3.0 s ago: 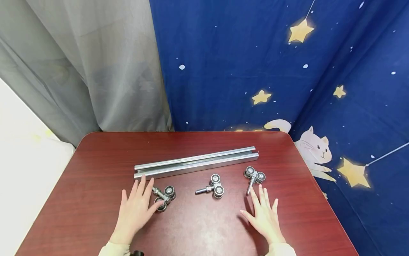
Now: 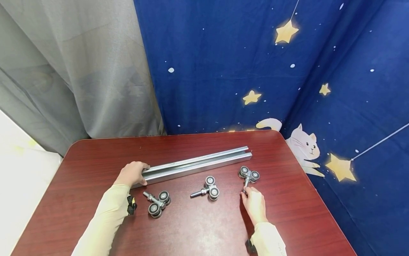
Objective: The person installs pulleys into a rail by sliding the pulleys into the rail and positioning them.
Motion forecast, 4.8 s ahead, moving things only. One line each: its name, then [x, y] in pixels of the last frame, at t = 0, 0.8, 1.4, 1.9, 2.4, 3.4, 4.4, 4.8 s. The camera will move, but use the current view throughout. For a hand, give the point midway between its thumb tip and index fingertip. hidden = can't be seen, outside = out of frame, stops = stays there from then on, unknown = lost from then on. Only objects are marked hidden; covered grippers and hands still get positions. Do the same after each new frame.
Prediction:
metal four-wheel pulley with bolt: [248, 177] [250, 174] [249, 171] [247, 168] [249, 168] [252, 169] [259, 165] [262, 159]
right hand: [239, 192] [248, 182] [252, 171] [250, 160] [251, 159] [254, 159] [262, 156] [265, 151]

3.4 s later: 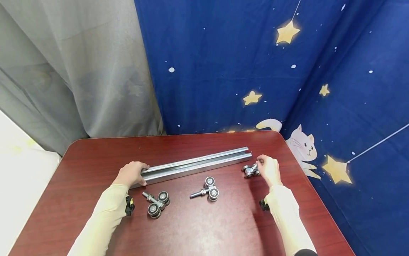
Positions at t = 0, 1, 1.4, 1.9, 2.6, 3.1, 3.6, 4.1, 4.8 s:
metal four-wheel pulley with bolt: [252, 170] [259, 165] [262, 160] [261, 153] [254, 151] [251, 152] [248, 152] [246, 152] [243, 153]
right hand: [254, 160] [262, 157] [265, 152] [263, 144] [256, 142] [252, 144] [249, 145] [248, 145] [244, 146]

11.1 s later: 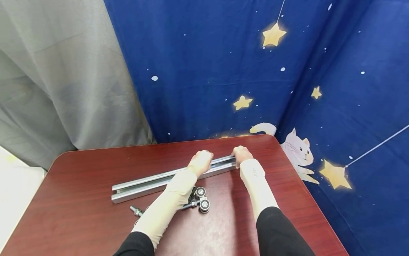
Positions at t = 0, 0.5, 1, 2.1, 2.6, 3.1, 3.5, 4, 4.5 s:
metal four-wheel pulley with bolt: hidden hidden [192, 169] [176, 172] [165, 176] [152, 178] [141, 181] [130, 184] [123, 185]
left hand: [206, 163] [199, 164] [187, 167] [170, 171] [159, 173] [147, 175] [134, 179] [123, 181] [116, 182]

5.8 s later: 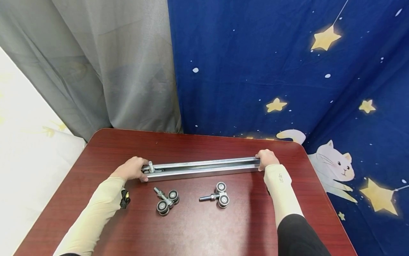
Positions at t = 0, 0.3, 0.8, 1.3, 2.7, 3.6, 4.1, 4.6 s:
right hand: [255, 163] [254, 163] [254, 164] [238, 161] [201, 201] [200, 198] [204, 193] [208, 186]

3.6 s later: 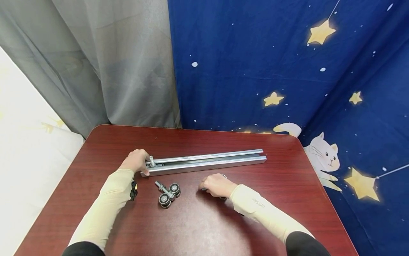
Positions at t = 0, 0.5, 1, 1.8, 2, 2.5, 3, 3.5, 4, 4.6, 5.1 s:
metal four-wheel pulley with bolt: [218, 186] [218, 188] [219, 189] [218, 185] [218, 185] [217, 186] [217, 186] [217, 186] [217, 187] [218, 186] [231, 181]
right hand: [201, 191] [205, 186] [209, 179] [215, 178] [216, 177] [216, 179] [216, 180] [216, 181] [217, 180] [219, 179] [233, 173]

